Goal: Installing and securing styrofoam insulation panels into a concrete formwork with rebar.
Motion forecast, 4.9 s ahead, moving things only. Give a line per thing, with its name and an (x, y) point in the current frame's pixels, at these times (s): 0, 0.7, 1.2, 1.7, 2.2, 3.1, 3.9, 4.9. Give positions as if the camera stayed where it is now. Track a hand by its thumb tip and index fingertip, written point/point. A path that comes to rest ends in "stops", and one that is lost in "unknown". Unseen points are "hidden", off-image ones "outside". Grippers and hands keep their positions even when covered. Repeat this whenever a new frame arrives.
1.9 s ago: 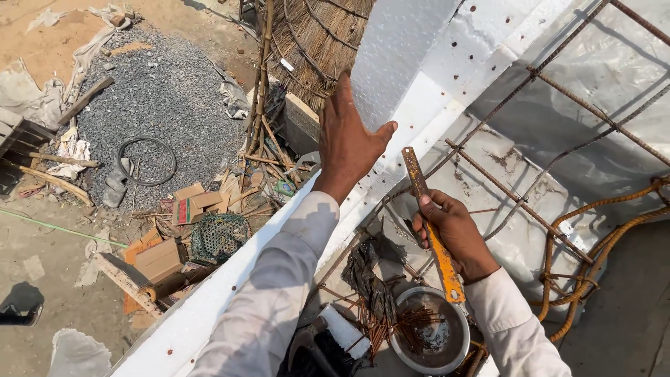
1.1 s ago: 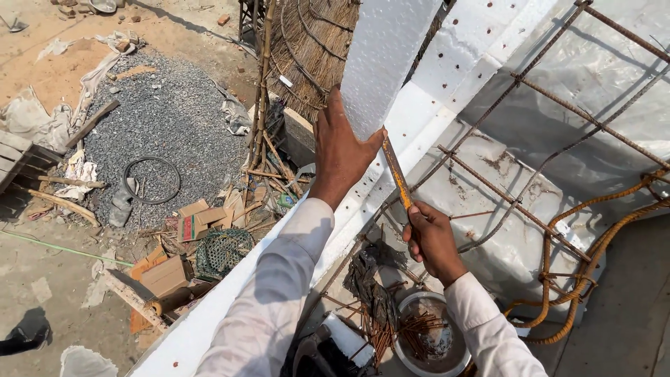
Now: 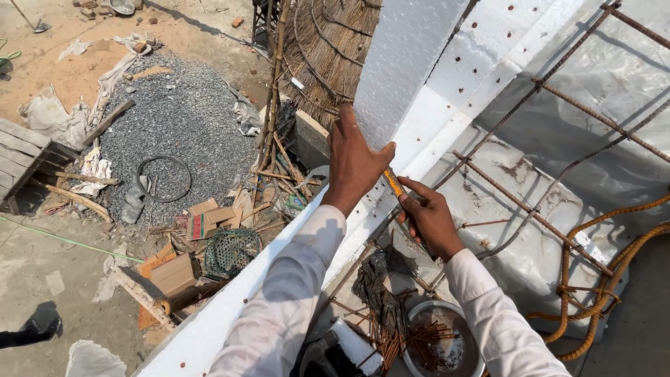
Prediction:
long white styrofoam strip: (404, 55) (405, 55) (403, 53) (409, 52) (403, 52) (390, 51) (354, 43) (357, 128)
orange rusty saw blade: (405, 203) (403, 201) (399, 202) (402, 210) (401, 217) (384, 202) (341, 208) (327, 308)
left hand: (392, 148)/(345, 102) (392, 147)/(348, 103) (392, 148)/(348, 104) (392, 149)/(350, 103) (392, 148)/(350, 105) (390, 146)/(346, 103) (368, 135)/(321, 95) (294, 295)/(255, 245)
right hand: (403, 196)/(398, 179) (402, 199)/(397, 182) (400, 205)/(395, 188) (402, 213)/(398, 198) (399, 216)/(395, 203) (380, 198)/(377, 186) (340, 208)/(338, 194) (352, 338)/(361, 317)

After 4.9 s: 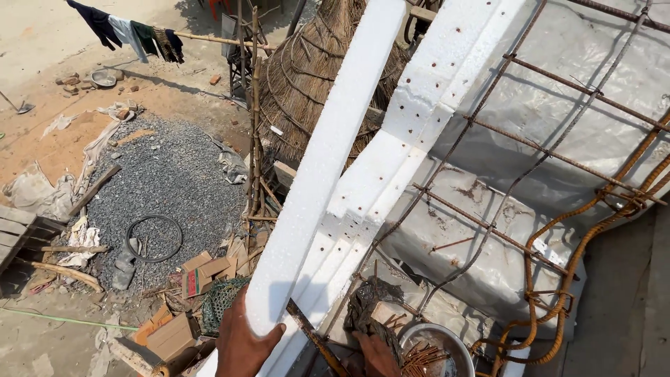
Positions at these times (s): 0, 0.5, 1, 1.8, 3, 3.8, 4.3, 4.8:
long white styrofoam strip: (327, 162) (290, 223) (306, 211) (328, 194) (331, 195) (331, 192) (334, 190) (334, 187)
left hand: (284, 325)/(243, 281) outside/(188, 348) (258, 322)/(217, 258) (320, 246)/(318, 195) (319, 244)/(318, 198) (323, 244)/(319, 197) (329, 232)/(320, 193) (329, 231)/(320, 193)
right hand: (347, 361)/(354, 339) (338, 207)/(367, 192) (319, 206)/(358, 178) (396, 208)/(401, 196) (363, 161)/(376, 138) stops

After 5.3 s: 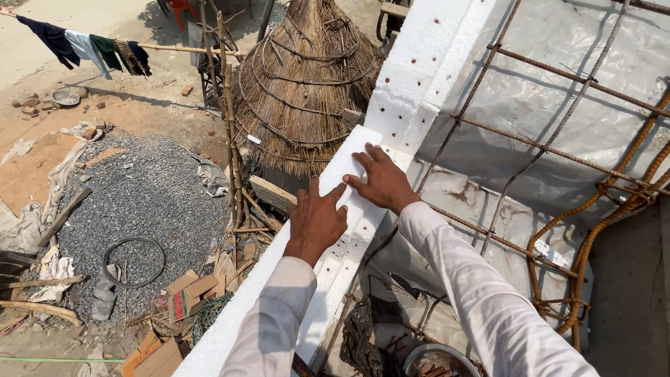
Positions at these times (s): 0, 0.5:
right hand: (345, 178)/(357, 153) (364, 187)/(372, 162)

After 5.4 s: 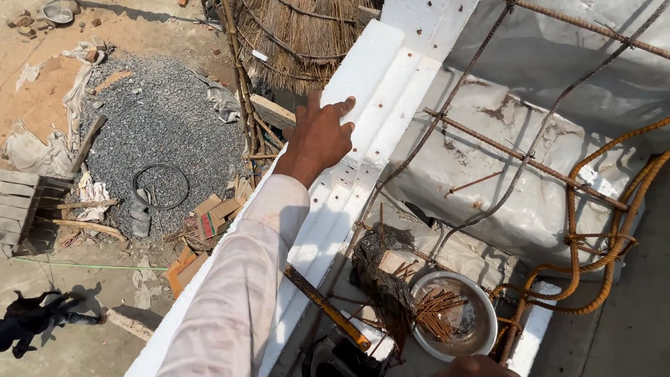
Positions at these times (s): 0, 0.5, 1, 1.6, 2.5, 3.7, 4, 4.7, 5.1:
long white styrofoam strip: (335, 98) (334, 90) (325, 119) (327, 109) (327, 106) (325, 109) (327, 109) stops
blue and white tape measure: hidden (446, 369) (458, 258) (506, 92) (503, 87) (501, 86) (502, 87) (466, 173) (461, 178)

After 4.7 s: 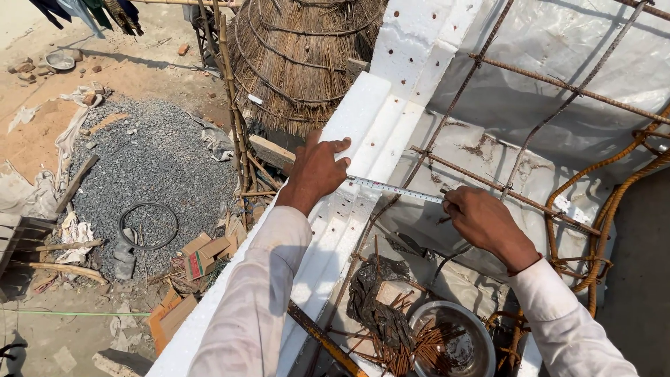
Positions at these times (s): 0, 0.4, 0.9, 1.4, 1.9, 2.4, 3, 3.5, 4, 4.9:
blue and white tape measure: (452, 203) (447, 208) (447, 215) (448, 216) (446, 216) (445, 218) (444, 218) (446, 223) (375, 368) outside
right hand: (449, 206)/(455, 214) (445, 212)/(447, 217) (444, 219)/(443, 218) (443, 221)/(445, 223) (440, 220)/(443, 222) (439, 219)/(444, 223) (439, 221)/(443, 224) (440, 226)/(447, 234) (369, 364)/(368, 348) (432, 353)/(422, 325)

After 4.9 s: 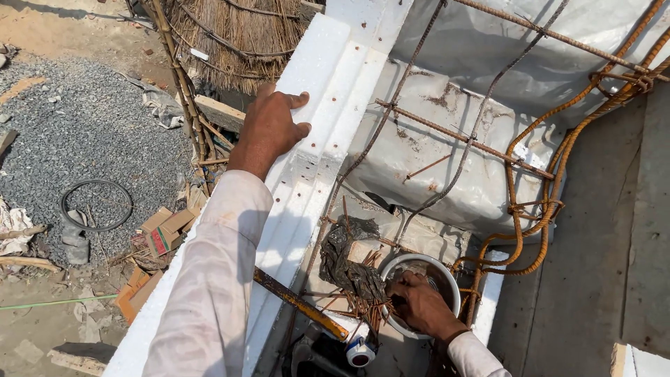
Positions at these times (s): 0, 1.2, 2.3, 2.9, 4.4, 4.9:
long rusty nail: hidden hidden (400, 302) (373, 38) (341, 11) (341, 22)
right hand: (403, 306)/(392, 282) (397, 334)/(400, 318) (421, 340)/(413, 325) (370, 55)/(380, 21) (351, 8)/outside (360, 19)/outside

